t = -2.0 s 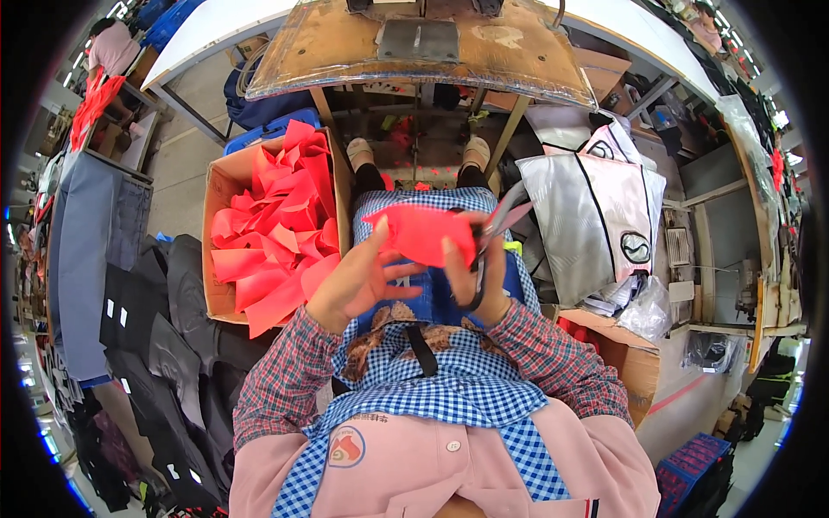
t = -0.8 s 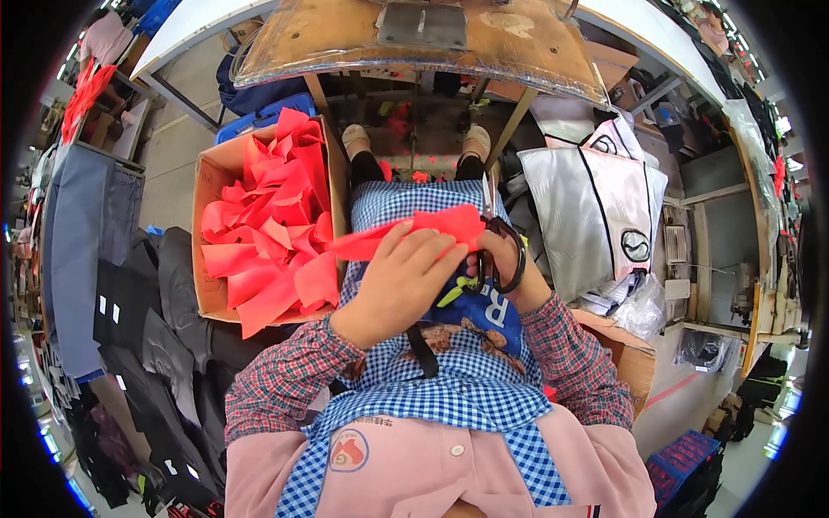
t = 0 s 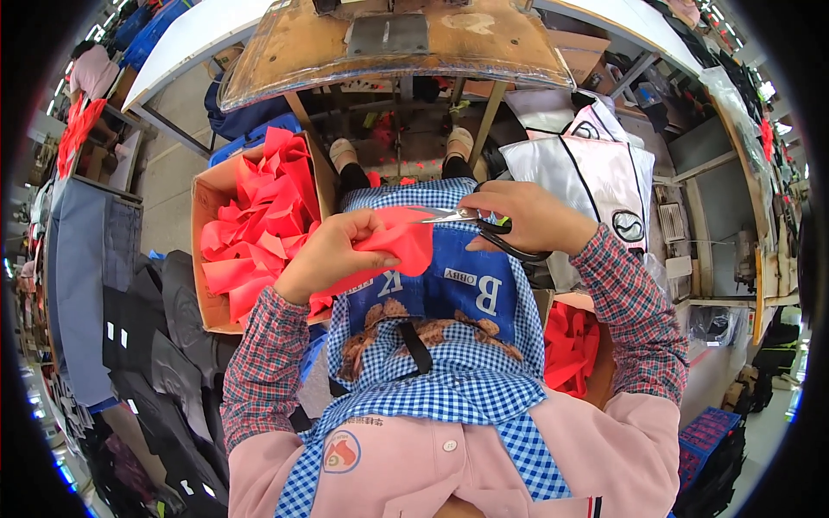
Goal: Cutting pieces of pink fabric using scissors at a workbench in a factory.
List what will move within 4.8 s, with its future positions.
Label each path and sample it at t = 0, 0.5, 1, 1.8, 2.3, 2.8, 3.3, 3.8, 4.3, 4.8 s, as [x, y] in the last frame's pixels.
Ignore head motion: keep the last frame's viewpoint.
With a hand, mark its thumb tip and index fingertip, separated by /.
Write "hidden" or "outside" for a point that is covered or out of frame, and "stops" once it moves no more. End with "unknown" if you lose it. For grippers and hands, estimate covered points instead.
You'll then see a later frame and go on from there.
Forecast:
black-handled scissors: [479, 221] [480, 229] [481, 236] [482, 225] [532, 154] [553, 161] [546, 163] [537, 179] [512, 316] [555, 273]
pink fabric piece: [389, 243] [394, 245] [400, 260] [403, 250] [424, 126] [417, 49] [411, 44] [416, 41] [632, 331] hidden
left hand: [393, 262]/[381, 244] [393, 264]/[384, 245] [394, 262]/[386, 253] [400, 257]/[390, 245] [421, 134]/[412, 130] [413, 25]/[404, 25] [404, 19]/[394, 19] [413, 13]/[405, 13] [633, 269]/[627, 193] [368, 181]/[361, 166]
right hand: [474, 249]/[466, 205] [476, 258]/[462, 218] [476, 262]/[467, 231] [480, 250]/[478, 220] [518, 168]/[517, 156] [544, 171]/[541, 165] [535, 174]/[534, 165] [525, 194]/[524, 183] [488, 297]/[485, 283] [557, 261]/[540, 261]

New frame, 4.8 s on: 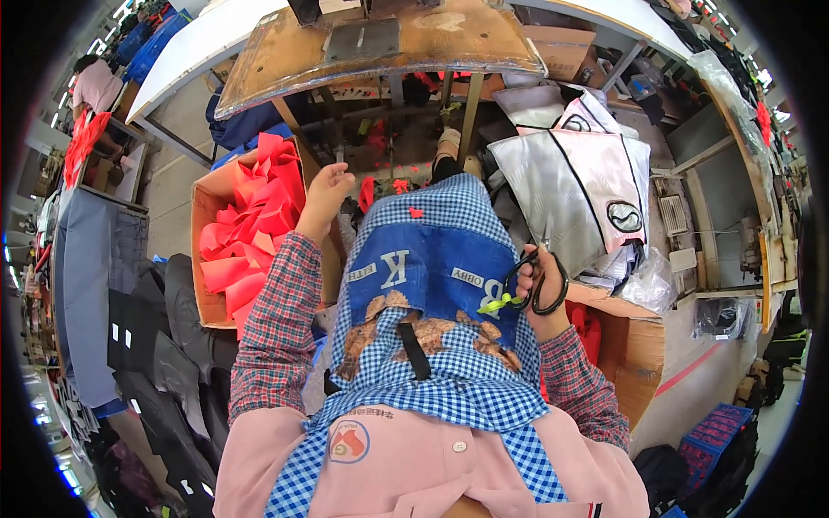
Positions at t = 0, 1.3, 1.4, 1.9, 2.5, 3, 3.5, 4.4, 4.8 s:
black-handled scissors: [541, 260] [542, 260] [545, 260] [551, 266] [557, 290] [533, 253] [505, 241] [466, 249] [437, 204]
pink fabric piece with black tab: [367, 194] [367, 194] [367, 194] [367, 194] [401, 196] [397, 210] [465, 200] [399, 384] [316, 394]
left hand: [353, 178]/[348, 165] [349, 244]/[349, 248] [352, 239]/[351, 242] [361, 231]/[361, 233] [362, 245]/[361, 247] [343, 245]/[344, 249] [330, 205]/[339, 195] [368, 297]/[365, 265] [328, 278]/[316, 270]
right hand: [543, 247]/[526, 248] [545, 257]/[532, 246] [550, 260]/[536, 248] [561, 267]/[544, 263] [564, 292]/[552, 286] [536, 249]/[522, 239] [512, 220]/[488, 221] [446, 258]/[441, 237] [412, 215]/[419, 196]

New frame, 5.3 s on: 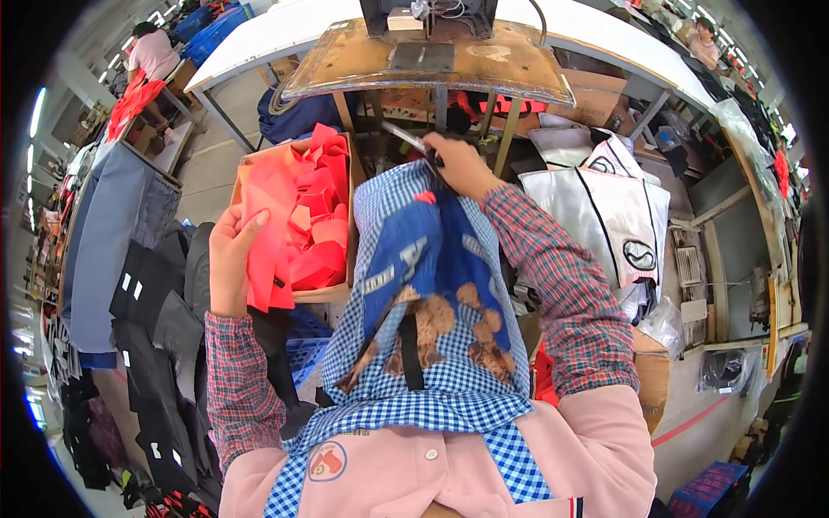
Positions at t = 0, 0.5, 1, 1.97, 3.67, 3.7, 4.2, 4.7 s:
black-handled scissors: [429, 153] [420, 162] [467, 122] [476, 117] [536, 104] [537, 105] [533, 107] [534, 118]
pink fabric piece with black tab: [269, 231] [320, 158] [380, 133] hidden [436, 78] [437, 76] [439, 71] [439, 68]
left hand: [263, 212]/[261, 207] [325, 162]/[325, 149] [386, 145]/[388, 136] unknown
right hand: [432, 168]/[425, 151] [412, 177]/[418, 159] [457, 136]/[456, 111] [465, 131]/[463, 113] [516, 110]/[524, 100] [518, 111]/[526, 101] [516, 115]/[527, 106] [517, 126]/[524, 113]

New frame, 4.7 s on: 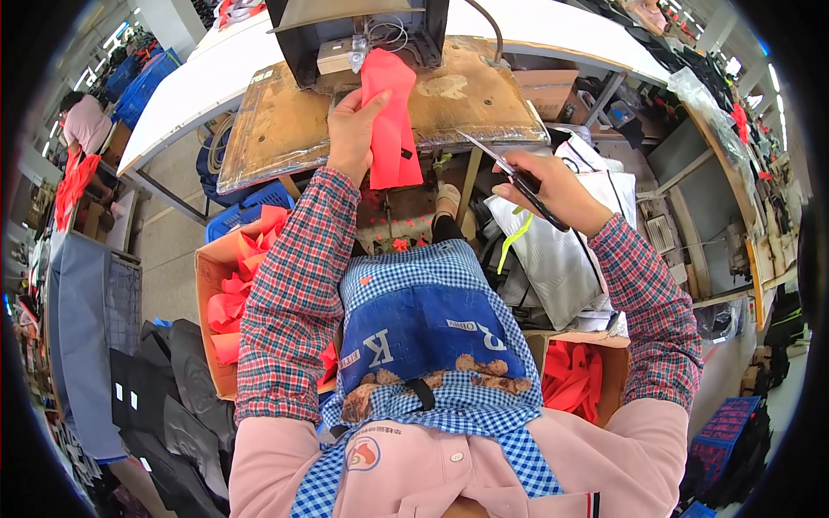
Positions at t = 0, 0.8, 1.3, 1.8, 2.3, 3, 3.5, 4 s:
black-handled scissors: [516, 177] [505, 184] [497, 189] [498, 181] [476, 215] [454, 128] [433, 112] [428, 115]
pink fabric piece with black tab: [391, 119] [392, 127] [392, 133] [387, 123] [439, 200] [412, 135] [392, 117] [386, 118]
right hand: [499, 193]/[503, 171] [488, 199]/[494, 177] [482, 204]/[488, 181] [478, 191]/[486, 175] [447, 211]/[439, 188] [430, 128]/[420, 113] [409, 105]/[401, 93] [404, 106]/[399, 94]

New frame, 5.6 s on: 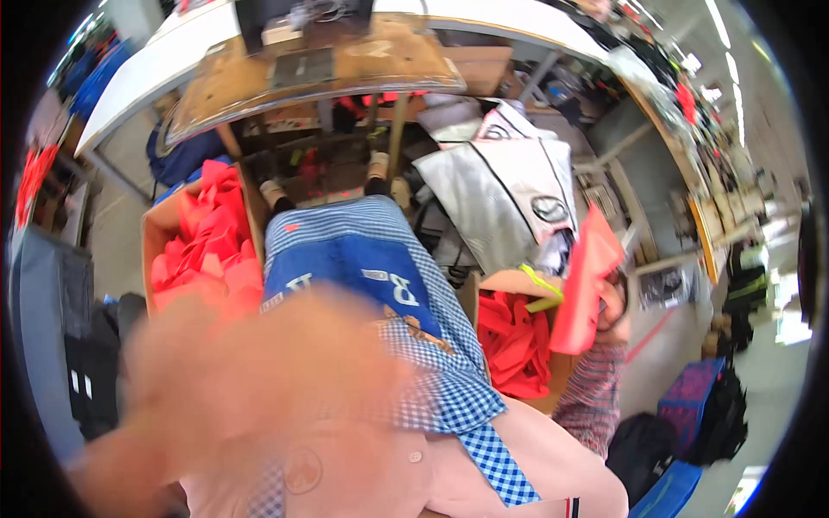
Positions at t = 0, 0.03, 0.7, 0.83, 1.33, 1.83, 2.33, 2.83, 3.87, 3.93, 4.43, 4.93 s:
black-handled scissors: [614, 278] [606, 284] [487, 182] [478, 177] [473, 174] [477, 179] [463, 167] [465, 145] [484, 157] [482, 158] [455, 230] [428, 172]
pink fabric piece with black tab: [586, 278] [579, 274] [398, 200] [395, 198] [389, 194] [392, 195] [385, 189] [376, 170] [321, 69] [321, 70] [386, 74] hidden
left hand: [367, 422]/[432, 324] [402, 356]/[443, 282] [373, 218]/[375, 199] [365, 216]/[367, 197] [357, 208]/[357, 191] [359, 206]/[359, 189] [356, 197]/[356, 181] [353, 184]/[353, 169] [313, 65]/[312, 64] [313, 65]/[312, 64] [384, 73]/[389, 70] [357, 237]/[359, 219]
right hand: [594, 280]/[586, 244] [587, 278]/[582, 239] [483, 201]/[484, 164] [482, 192]/[475, 157] [479, 189]/[474, 163] [472, 196]/[473, 171] [459, 189]/[464, 163] [454, 164]/[453, 130] [476, 173]/[480, 142] [476, 175]/[479, 144] [445, 244]/[444, 214] [427, 187]/[431, 154]

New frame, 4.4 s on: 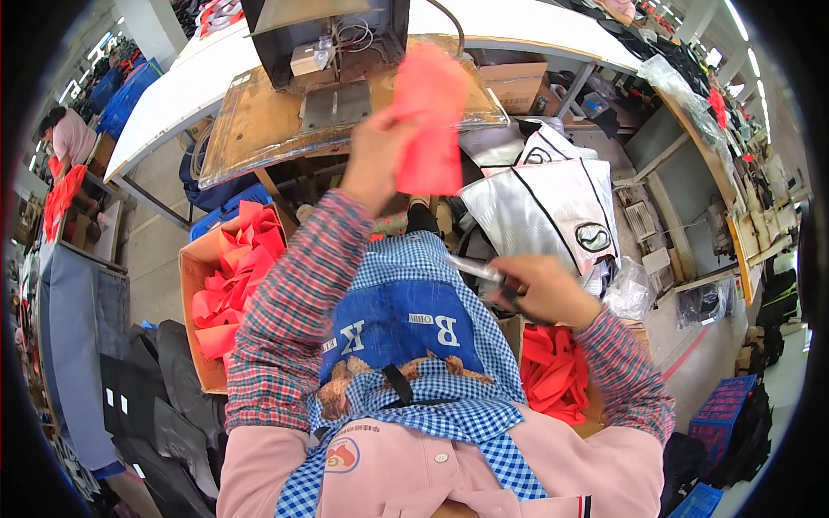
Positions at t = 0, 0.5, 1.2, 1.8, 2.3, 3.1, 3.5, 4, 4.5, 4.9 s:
black-handled scissors: [505, 285] [477, 219] [413, 240] [390, 233] [362, 255] [382, 262] [406, 262] [408, 267] [418, 268] [419, 264]
pink fabric piece: hidden hidden [227, 333] [177, 265] [297, 258] [336, 296] [345, 309] [350, 309] [358, 319] [357, 314]
left hand: [428, 119]/[432, 114] [408, 300]/[410, 279] [251, 325]/[235, 308] [173, 279]/[172, 271] [265, 270]/[271, 260] [343, 321]/[335, 305] [347, 325]/[337, 312] [350, 328]/[338, 314] [342, 317]/[332, 309] [343, 313]/[331, 305]
right hand: [495, 300]/[494, 268] [475, 236]/[480, 201] [422, 267]/[407, 232] [382, 264]/[382, 232] [348, 264]/[341, 248] [373, 265]/[364, 267] [414, 289]/[395, 245] [414, 295]/[395, 256] [415, 295]/[420, 263] [416, 291]/[421, 261]

